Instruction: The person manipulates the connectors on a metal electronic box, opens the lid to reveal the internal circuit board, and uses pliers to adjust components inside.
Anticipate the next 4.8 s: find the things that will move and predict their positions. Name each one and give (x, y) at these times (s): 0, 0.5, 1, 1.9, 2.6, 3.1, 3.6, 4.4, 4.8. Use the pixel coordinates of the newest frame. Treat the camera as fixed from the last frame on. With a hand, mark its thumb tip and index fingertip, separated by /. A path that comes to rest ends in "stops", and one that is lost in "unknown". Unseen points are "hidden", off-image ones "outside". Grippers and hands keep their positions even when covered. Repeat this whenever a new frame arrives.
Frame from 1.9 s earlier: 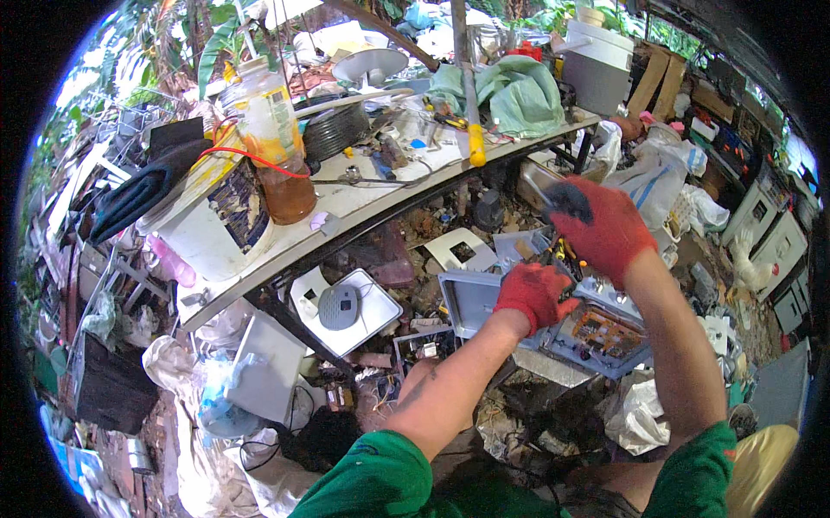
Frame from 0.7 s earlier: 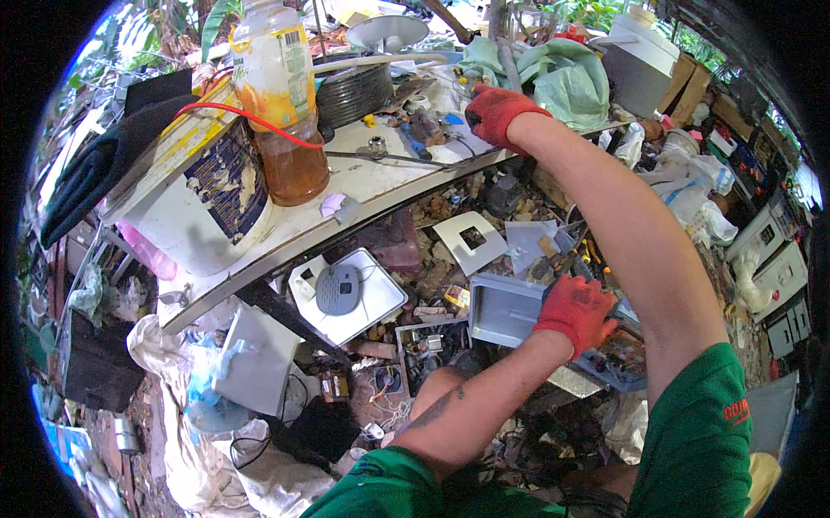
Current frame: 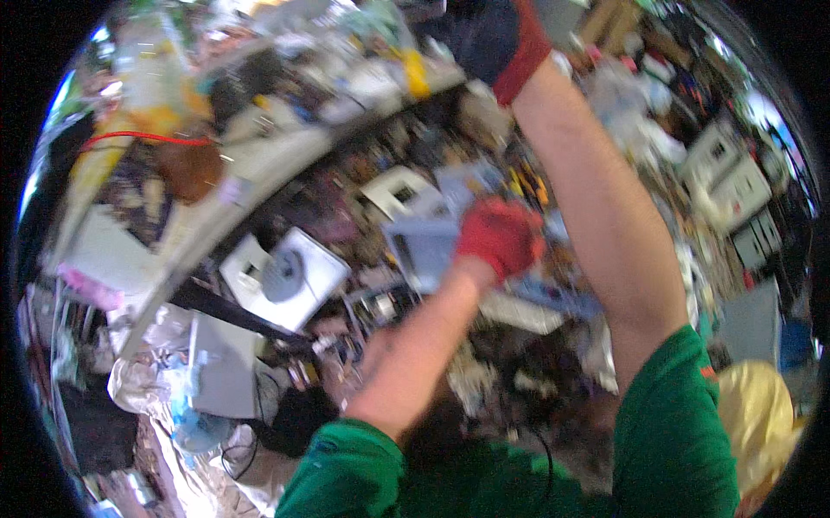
grey hinged metal electronics box: (506, 265) (542, 262) (541, 259) (534, 262) (531, 262) (532, 260) (525, 261) stops
metal hex key: hidden (522, 321) (511, 278) (528, 250) (518, 246) (524, 244) (540, 248) hidden hidden
left hand: (537, 243)/(525, 231) (507, 245)/(513, 203) (499, 257)/(500, 229) (506, 237)/(523, 214) (511, 239)/(520, 215) (514, 237)/(517, 218) (507, 243)/(517, 218) (539, 244)/(532, 217) (536, 241)/(532, 215)
right hand: (463, 4)/(444, 6) (543, 298)/(534, 299) (527, 259)/(515, 254) (534, 266)/(531, 263) (522, 257)/(519, 257) (531, 261)/(529, 256) (544, 271)/(547, 244) (424, 45)/(410, 21) (380, 43)/(384, 33)

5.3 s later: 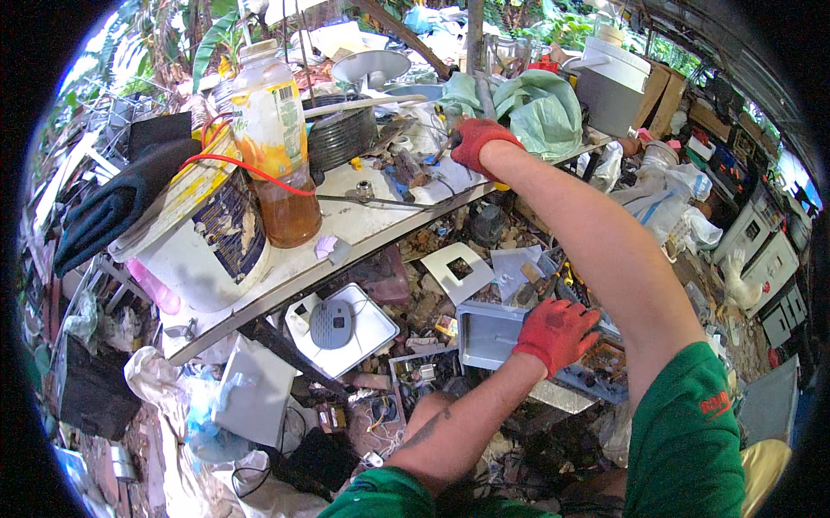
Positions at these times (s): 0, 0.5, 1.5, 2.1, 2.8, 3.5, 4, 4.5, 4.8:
grey hinged metal electronics box: (555, 347) (554, 345) (552, 345) (572, 352) (557, 356) (574, 353) (579, 351) (588, 356) (592, 356)
metal hex key: hidden hidden hidden (653, 260) (613, 364) (608, 339) (582, 384) (563, 381) (559, 386)
left hand: (592, 337)/(589, 318) (596, 337)/(592, 318) (593, 339)/(591, 320) (597, 335)/(592, 321) (588, 334)/(589, 313) (573, 325)/(586, 304) (568, 328)/(587, 300) (560, 329)/(581, 296) (559, 334)/(585, 300)
right hand: (461, 155)/(468, 146) (479, 145)/(485, 133) (472, 149)/(488, 137) (658, 233)/(646, 216) (648, 361)/(646, 335) (618, 353)/(613, 329) (592, 375)/(591, 364) (560, 392)/(566, 370) (551, 402)/(555, 383)

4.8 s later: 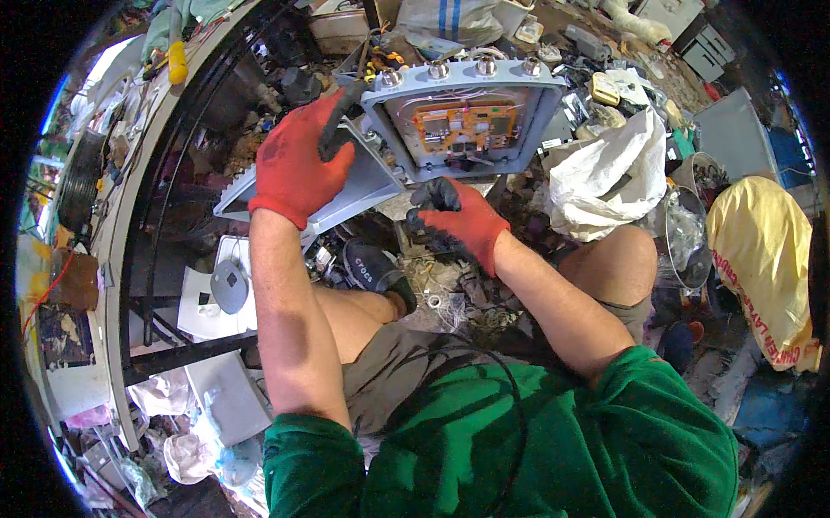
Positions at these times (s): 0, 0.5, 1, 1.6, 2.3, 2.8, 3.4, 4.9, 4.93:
grey hinged metal electronics box: (412, 140) (402, 138) (385, 140) (382, 142) (367, 161) (376, 157) (367, 161) (372, 156) (372, 157)
metal hex key: (418, 194) (381, 153) (379, 131) (367, 128) (373, 117) (377, 108) (371, 121) stops
left hand: (347, 146)/(344, 88) (348, 140)/(349, 89) (351, 138)/(353, 90) (350, 134)/(353, 87) (334, 121)/(351, 86) (334, 113)/(348, 74) stops
right hand: (418, 218)/(413, 194) (407, 161)/(398, 145) (399, 136)/(393, 124) (381, 140)/(385, 120) (385, 118)/(380, 99) (402, 126)/(387, 103) (384, 133)/(386, 117) (387, 131)/(397, 123) (386, 131)/(396, 124)

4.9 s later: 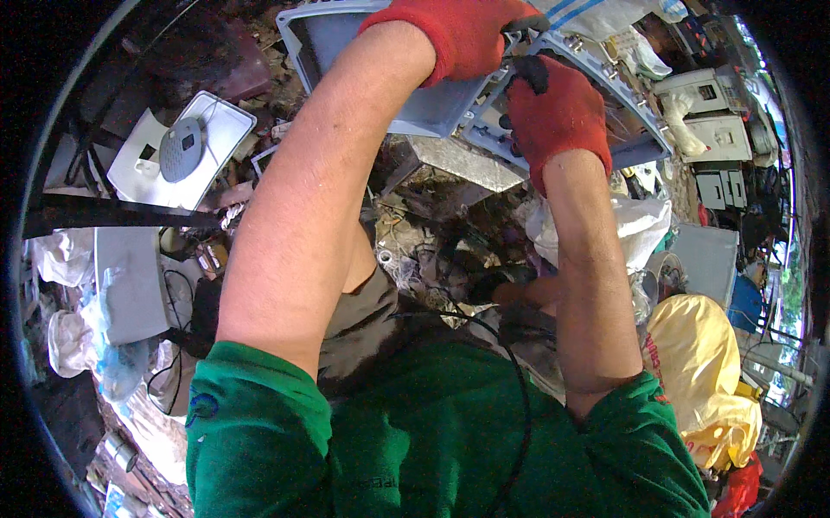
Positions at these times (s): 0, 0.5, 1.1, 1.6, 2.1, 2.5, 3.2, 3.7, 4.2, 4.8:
grey hinged metal electronics box: (490, 91) (492, 90) (497, 88) (509, 87) (514, 97) (512, 96) (534, 101) (536, 100) (538, 99) (540, 93)
metal hex key: (511, 60) (517, 53) (513, 65) (513, 68) (506, 69) (510, 69) (469, 76) (455, 70) (450, 65) hidden
left hand: (504, 33)/(524, 23) (509, 39)/(530, 13) (491, 42)/(517, 12) (494, 52)/(514, 16) (483, 57)/(510, 20) (486, 56)/(512, 18) (480, 49)/(500, 15) (484, 50)/(510, 18) (489, 50)/(515, 18) (495, 47)/(523, 16)
right hand: (519, 80)/(521, 80) (525, 82)/(526, 64) (534, 91)/(541, 64) (547, 81)/(531, 64) (543, 83)/(533, 69) (543, 94)/(529, 77) (468, 94)/(462, 72) (457, 85)/(448, 66) (448, 77)/(443, 59) (447, 66)/(431, 51)

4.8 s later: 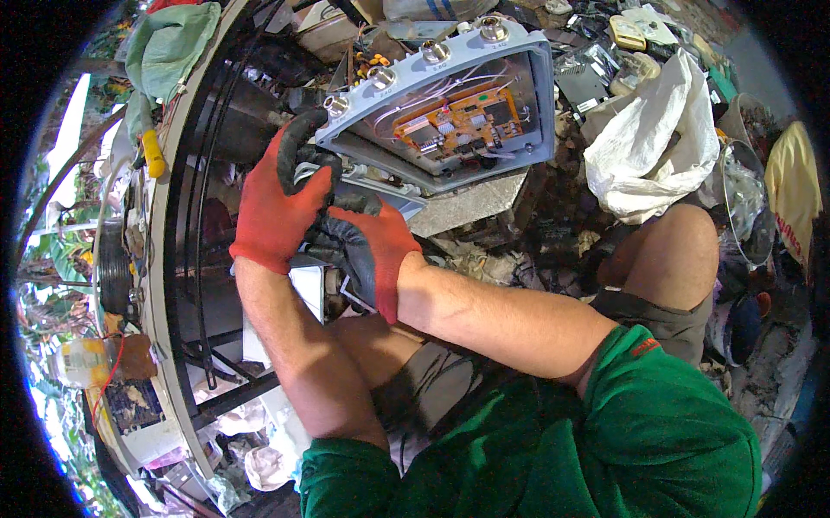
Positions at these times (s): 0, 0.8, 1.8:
right hand: (328, 209)/(321, 197) (335, 208)/(328, 200) (346, 240)/(357, 193)

